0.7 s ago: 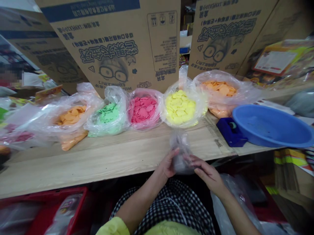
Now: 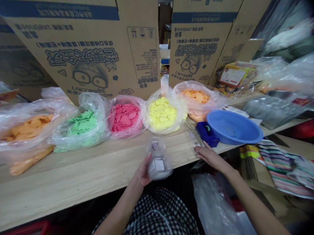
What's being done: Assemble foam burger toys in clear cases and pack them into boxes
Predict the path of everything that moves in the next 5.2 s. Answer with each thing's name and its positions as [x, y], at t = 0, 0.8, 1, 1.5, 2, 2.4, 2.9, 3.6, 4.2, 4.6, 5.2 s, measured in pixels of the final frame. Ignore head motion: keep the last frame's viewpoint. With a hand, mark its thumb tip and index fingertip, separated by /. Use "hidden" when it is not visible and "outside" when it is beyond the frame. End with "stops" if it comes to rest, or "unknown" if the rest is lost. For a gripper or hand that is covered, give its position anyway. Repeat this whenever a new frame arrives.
stack of clear plastic cases: [158, 160] [154, 162] [144, 160] [148, 165] [141, 170] [124, 168] [129, 177] [109, 190] [102, 185] [105, 187] [84, 195]
clear plastic clamshell case: hidden [167, 153] [174, 154] [182, 148] stops
clear plastic clamshell case: hidden hidden hidden hidden hidden [162, 157] [168, 153] stops
left hand: [152, 154]/[159, 156] [150, 156]/[156, 154] [139, 155]/[146, 155] [142, 159]/[148, 158] [138, 164]/[146, 161] [117, 163]/[126, 160] [124, 169]/[133, 165] [104, 183]/[119, 175] [93, 180]/[106, 173] [97, 181]/[111, 174] [75, 189]/[92, 180]
right hand: [199, 157]/[194, 151] [176, 175]/[171, 169] [177, 171]/[173, 166] [178, 169]/[174, 156] [154, 185]/[148, 180] [163, 175]/[159, 170] [147, 194]/[142, 176] [119, 212]/[112, 207] [146, 176]/[143, 173] [122, 204]/[116, 187] [109, 192]/[105, 189]

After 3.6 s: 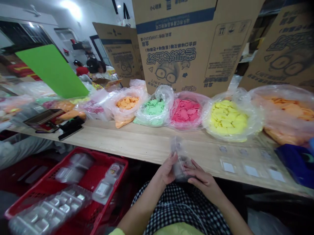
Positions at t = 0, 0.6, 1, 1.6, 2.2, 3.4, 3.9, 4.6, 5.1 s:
stack of clear plastic cases: [180, 161] [168, 155] [172, 158] [158, 156] [158, 155] [146, 153] [143, 153] [134, 152] [133, 154]
clear plastic clamshell case: hidden hidden hidden [177, 149] [190, 149] stops
clear plastic clamshell case: hidden hidden hidden hidden hidden [162, 147] [174, 147] stops
clear plastic clamshell case: hidden hidden hidden hidden hidden hidden hidden [150, 149] [159, 145]
left hand: [177, 154]/[185, 154] [165, 148]/[170, 148] [169, 150]/[174, 150] [154, 148]/[161, 149] [154, 151]/[158, 147] [140, 147]/[148, 147] [138, 148]/[147, 148] [130, 147]/[137, 147] [128, 149]/[138, 149]
right hand: [189, 181]/[183, 174] [203, 168]/[199, 164] [187, 177]/[183, 162] [177, 163]/[174, 159] [174, 170]/[173, 156] [162, 163]/[159, 160] [171, 160]/[169, 154] [151, 157]/[148, 155] [150, 157]/[150, 152]

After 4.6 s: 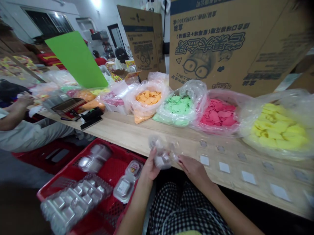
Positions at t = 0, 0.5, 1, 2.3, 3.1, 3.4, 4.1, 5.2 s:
stack of clear plastic cases: [160, 154] [159, 157] [156, 157] [140, 156] [128, 155] [125, 152] hidden hidden
clear plastic clamshell case: [176, 152] [186, 149] stops
clear plastic clamshell case: hidden hidden hidden hidden hidden hidden [108, 154] [130, 134]
left hand: [157, 149]/[163, 149] [154, 150]/[164, 151] [151, 151]/[163, 153] [133, 149]/[146, 150] [119, 149]/[133, 148] [117, 149]/[135, 148] [106, 151]/[108, 146] [129, 135]/[123, 127]
right hand: [182, 164]/[178, 161] [179, 163]/[178, 156] [166, 168]/[161, 164] [149, 160]/[145, 158] [137, 159]/[136, 150] [128, 167]/[123, 164] [133, 147]/[135, 147] [147, 158]/[143, 154]

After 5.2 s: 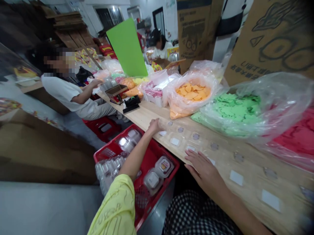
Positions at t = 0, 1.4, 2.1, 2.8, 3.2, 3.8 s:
clear plastic clamshell case: hidden [162, 174] [160, 175] [161, 167] [147, 126] [156, 124]
left hand: [164, 129]/[159, 119] [167, 169]/[161, 157] [163, 166]/[159, 156] [154, 158]/[166, 156] [145, 129]/[144, 127] [153, 122]/[151, 121]
right hand: [189, 167]/[184, 160] [202, 186]/[195, 179] [181, 182]/[175, 178] [165, 190]/[158, 181] [174, 187]/[167, 179] [205, 186]/[196, 181]

